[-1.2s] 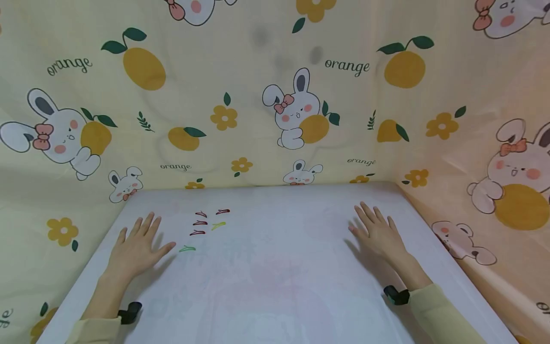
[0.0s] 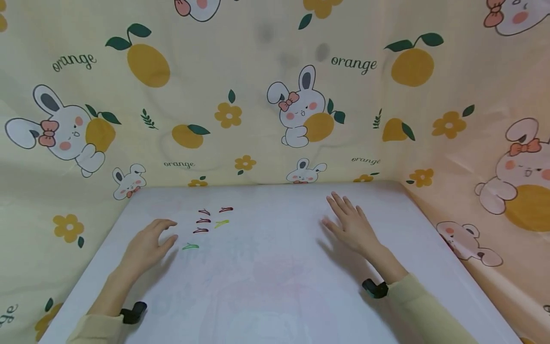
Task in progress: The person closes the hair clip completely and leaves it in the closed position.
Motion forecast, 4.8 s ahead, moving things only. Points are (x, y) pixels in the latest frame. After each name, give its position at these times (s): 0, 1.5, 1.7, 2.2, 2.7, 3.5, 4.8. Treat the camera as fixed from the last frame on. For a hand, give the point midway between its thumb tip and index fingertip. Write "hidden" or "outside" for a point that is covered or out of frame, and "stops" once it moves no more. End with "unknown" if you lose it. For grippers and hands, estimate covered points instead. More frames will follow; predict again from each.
green hair clip: (191, 247) (192, 247) (192, 247) (193, 246) (203, 237) (225, 227) (278, 214)
left hand: (181, 231) (194, 248) (194, 248) (195, 246) (203, 239) (225, 230) (279, 214)
right hand: (331, 209) (272, 232) (265, 234) (250, 234) (238, 232) (235, 228) (286, 214)

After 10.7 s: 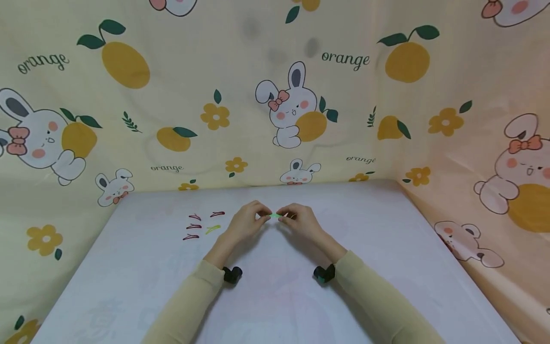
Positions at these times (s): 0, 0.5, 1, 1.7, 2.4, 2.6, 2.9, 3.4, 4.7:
left hand: (275, 216) (274, 217) (274, 217) (273, 217) (272, 217) (270, 216) (265, 213) (249, 205) (214, 225)
right hand: (284, 217) (283, 217) (281, 217) (281, 217) (283, 211) (283, 209) (281, 207) (276, 204) (242, 222)

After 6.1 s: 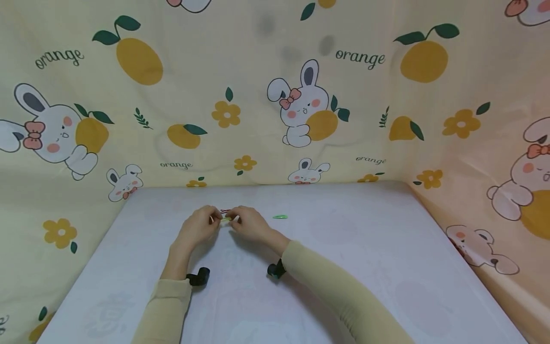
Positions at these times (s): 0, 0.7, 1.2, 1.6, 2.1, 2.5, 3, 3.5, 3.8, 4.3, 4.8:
yellow hair clip: (226, 219) (237, 208) (253, 201) (267, 199) (281, 206) (282, 208) (283, 211) (282, 213) stops
left hand: (225, 220) (238, 210) (253, 203) (268, 198) (282, 204) (284, 210) (284, 213) stops
right hand: (234, 219) (246, 207) (262, 201) (277, 200) (291, 206) (293, 209) (294, 212) stops

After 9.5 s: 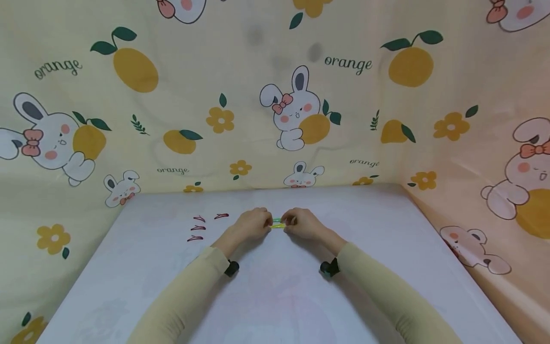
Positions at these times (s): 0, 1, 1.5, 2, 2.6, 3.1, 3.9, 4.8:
dark red hair clip: (222, 216) (222, 216) (222, 216) (222, 216) (222, 214) (223, 215) (227, 211) (244, 204)
left hand: (275, 227) (256, 207) (233, 199) (222, 209) (222, 215) (224, 216) (228, 212) (245, 205)
right hand: (288, 225) (280, 203) (268, 196) (253, 195) (243, 205) (239, 210) (236, 212) (251, 204)

